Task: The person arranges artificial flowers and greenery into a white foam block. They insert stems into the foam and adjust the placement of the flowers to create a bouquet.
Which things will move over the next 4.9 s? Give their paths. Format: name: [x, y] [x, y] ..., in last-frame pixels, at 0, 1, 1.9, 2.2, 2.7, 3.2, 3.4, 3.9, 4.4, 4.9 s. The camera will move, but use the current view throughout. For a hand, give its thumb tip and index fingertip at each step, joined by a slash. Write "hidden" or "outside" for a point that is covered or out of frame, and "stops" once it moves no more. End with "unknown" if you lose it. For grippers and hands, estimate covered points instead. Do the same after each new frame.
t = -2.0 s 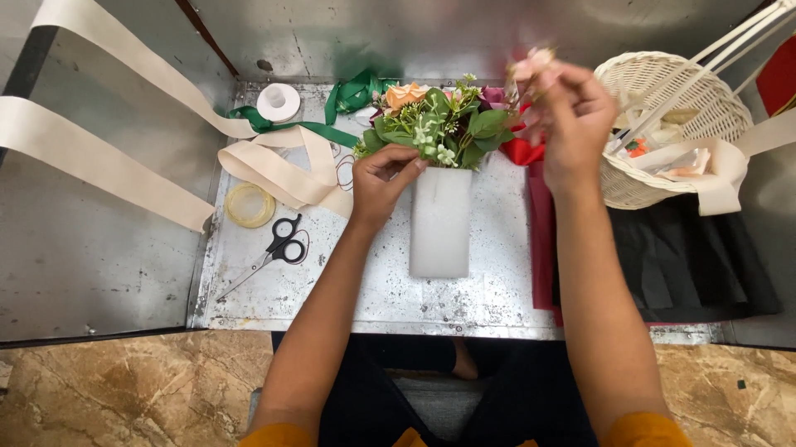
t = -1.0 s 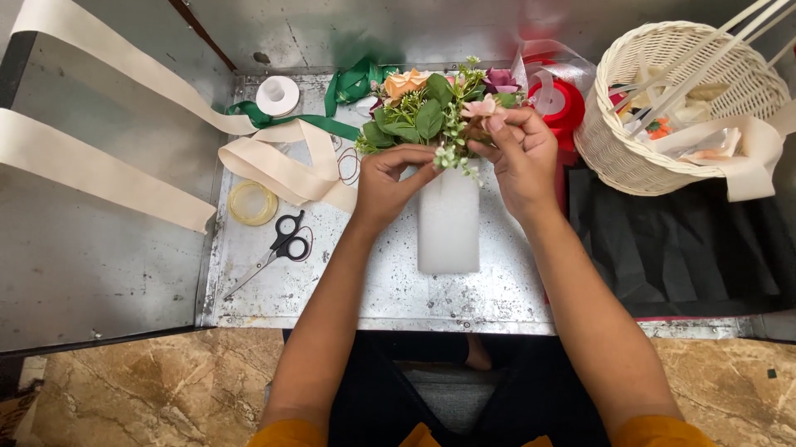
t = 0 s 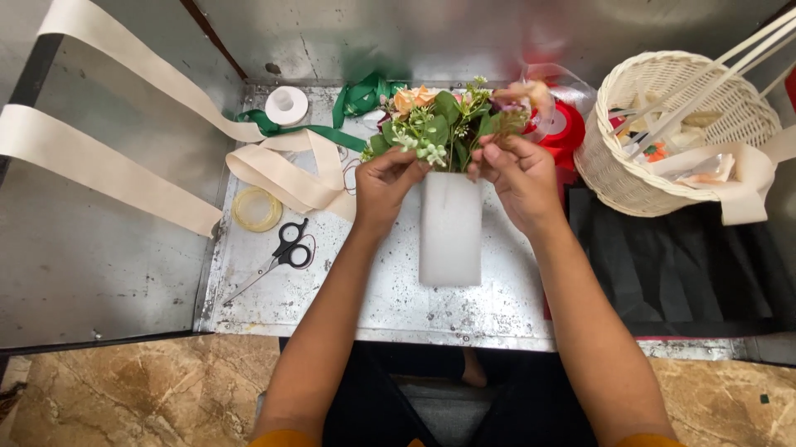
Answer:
pale pink artificial flower stem: [517, 106] [497, 108] [502, 118] [491, 114] [493, 118] [500, 121] [497, 119] [486, 110] [483, 105] [503, 105]
green sprig with white buds: [420, 147] [322, 113] [341, 135] stops
left hand: [427, 162]/[425, 154] [338, 138]/[331, 136] [447, 179]/[444, 177] [460, 185]/[458, 179] [459, 182]/[457, 173] stops
right hand: [487, 147]/[484, 139] [472, 165]/[471, 141] [463, 171]/[469, 143] [459, 171]/[467, 146] [472, 157]/[477, 144] [472, 155]/[478, 144] [471, 156]/[478, 143] [458, 172]/[459, 162] [462, 165]/[461, 163] [464, 164]/[461, 162]

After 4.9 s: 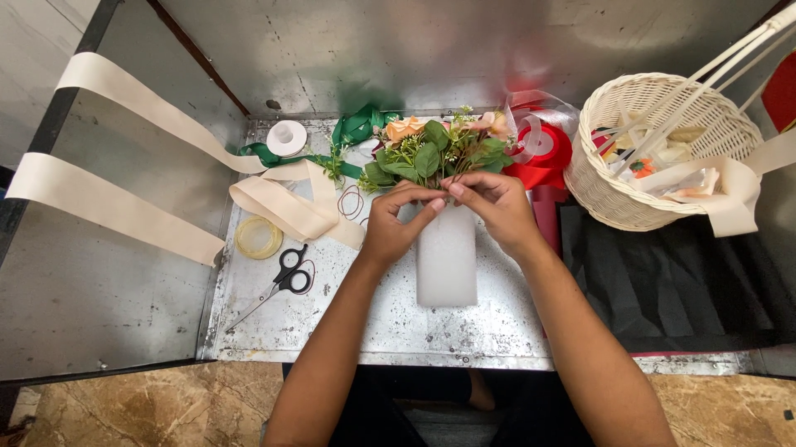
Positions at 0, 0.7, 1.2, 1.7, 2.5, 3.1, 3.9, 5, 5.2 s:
pale pink artificial flower stem: [484, 132] [478, 136] [452, 133] [468, 153] [467, 156] [449, 156] [431, 151] [424, 155] [425, 157]
left hand: [443, 202]/[444, 194] [448, 204]/[445, 199] [447, 205]/[444, 202] [453, 215]/[449, 205] [451, 208]/[447, 196] [450, 205]/[443, 199] [426, 185]/[424, 174] stops
right hand: [451, 187]/[449, 185] [448, 191]/[447, 185] [449, 192]/[454, 173] [451, 193]/[456, 179] [461, 187]/[464, 171] [441, 209]/[441, 191] [440, 208]/[440, 202] [439, 210]/[439, 205] [438, 214]/[438, 208]

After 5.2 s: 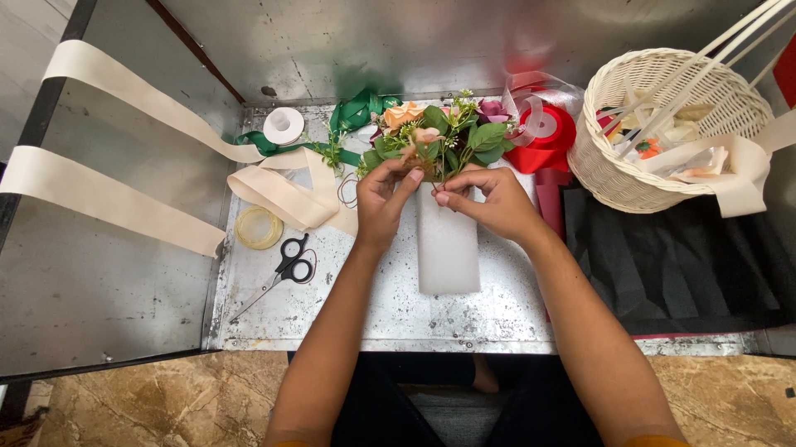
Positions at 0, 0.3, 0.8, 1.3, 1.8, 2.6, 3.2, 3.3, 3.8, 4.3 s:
pale pink artificial flower stem: [424, 142] [426, 141] [428, 143] [420, 151] [433, 131] [406, 144] [475, 140] [475, 140] [475, 142] [464, 150]
left hand: [422, 170]/[421, 165] [415, 165]/[408, 147] [422, 171]/[415, 162] [423, 171]/[416, 162] [422, 172]/[408, 156] [435, 175]/[431, 167] [449, 199]/[446, 174] [446, 196]/[444, 178] [442, 190]/[443, 177] [445, 189]/[444, 179]
right hand: [438, 201]/[438, 194] [440, 197]/[438, 190] [439, 200]/[442, 189] [441, 193]/[447, 185] [452, 171]/[460, 167] [459, 170]/[450, 161] [468, 159]/[466, 148] [469, 159]/[467, 149] [465, 163]/[464, 152] [478, 152]/[470, 135]

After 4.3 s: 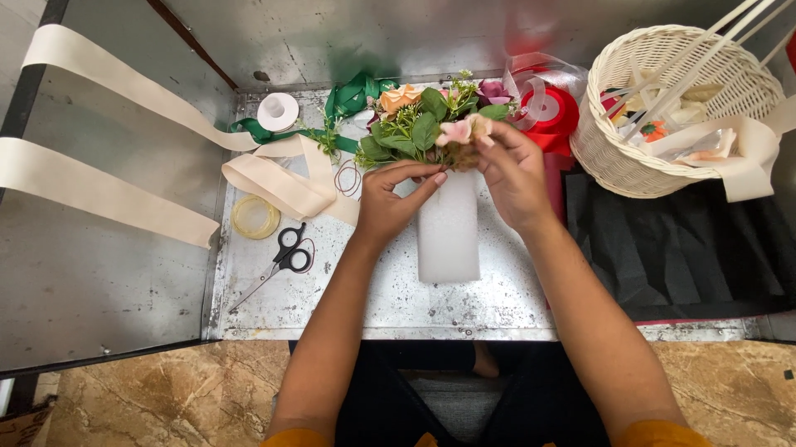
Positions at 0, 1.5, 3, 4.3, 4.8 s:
pale pink artificial flower stem: [463, 135] [462, 134] [453, 132] [408, 127] [401, 129]
left hand: [444, 176]/[443, 166] [438, 172]/[440, 164] [435, 168]/[431, 160] [395, 146]/[395, 142] [394, 147]/[381, 129]
right hand: [478, 137]/[469, 120] [478, 138]/[489, 130] [430, 179]/[434, 163] stops

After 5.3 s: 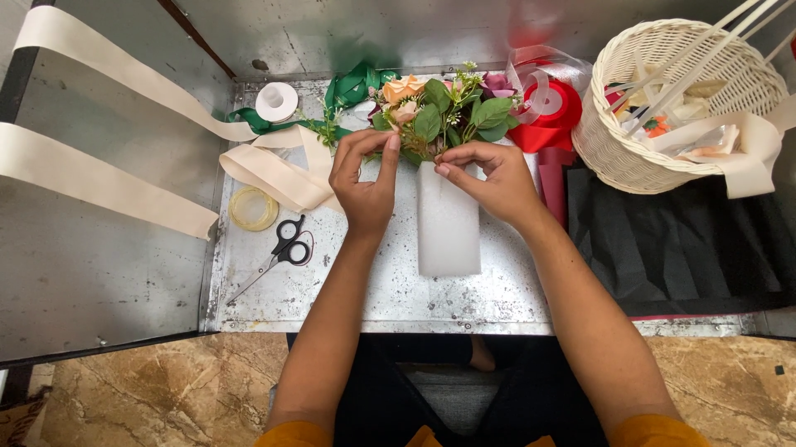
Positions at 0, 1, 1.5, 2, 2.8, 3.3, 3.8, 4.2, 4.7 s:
pale pink artificial flower stem: [404, 122] [406, 124] [406, 126] [405, 126] [405, 135] [404, 135] [400, 139] [399, 140] [463, 88]
left hand: [395, 136]/[393, 133] [397, 142]/[393, 122] [396, 136]/[393, 131] [397, 137]/[383, 127] [395, 138]/[382, 128] [399, 145]/[377, 124] [409, 142]/[397, 135] [409, 142]/[391, 131] [421, 158]/[419, 139]
right hand: [438, 170]/[439, 157] [437, 173]/[439, 159] [437, 177]/[438, 164] [439, 166]/[443, 155] [444, 162]/[442, 154] [446, 159]/[445, 151] [445, 159]/[445, 151] [445, 158]/[444, 152] [458, 146]/[471, 122]

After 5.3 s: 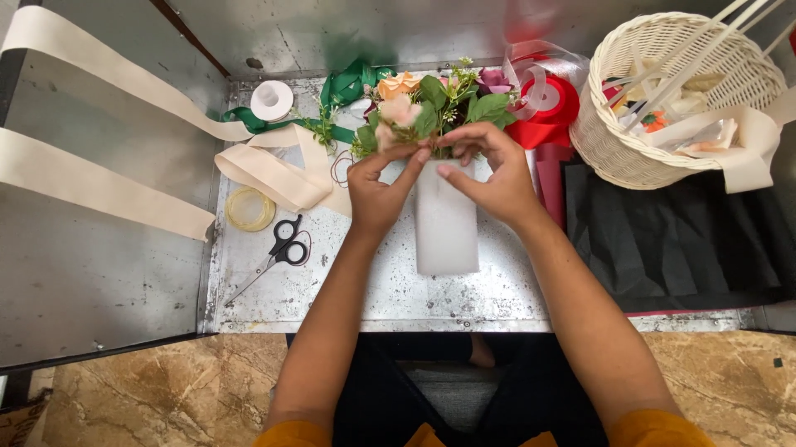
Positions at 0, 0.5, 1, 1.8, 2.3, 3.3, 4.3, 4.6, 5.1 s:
pale pink artificial flower stem: [400, 118] [443, 124] [464, 113] [476, 122] [480, 123] [485, 137] [467, 140] [466, 136] [465, 132]
left hand: [430, 154]/[427, 149] [425, 150]/[426, 146] [431, 155]/[435, 151] [436, 157]/[429, 141] [436, 160]/[440, 158] [435, 158]/[437, 151] [422, 152]/[426, 150] stops
right hand: [435, 169]/[447, 136] [500, 144]/[514, 117] [476, 145]/[485, 131] [473, 128]/[477, 132] [484, 126]/[484, 134] [491, 129]/[486, 126] [465, 138]/[472, 143] [476, 134]/[479, 145] [466, 144]/[475, 137]

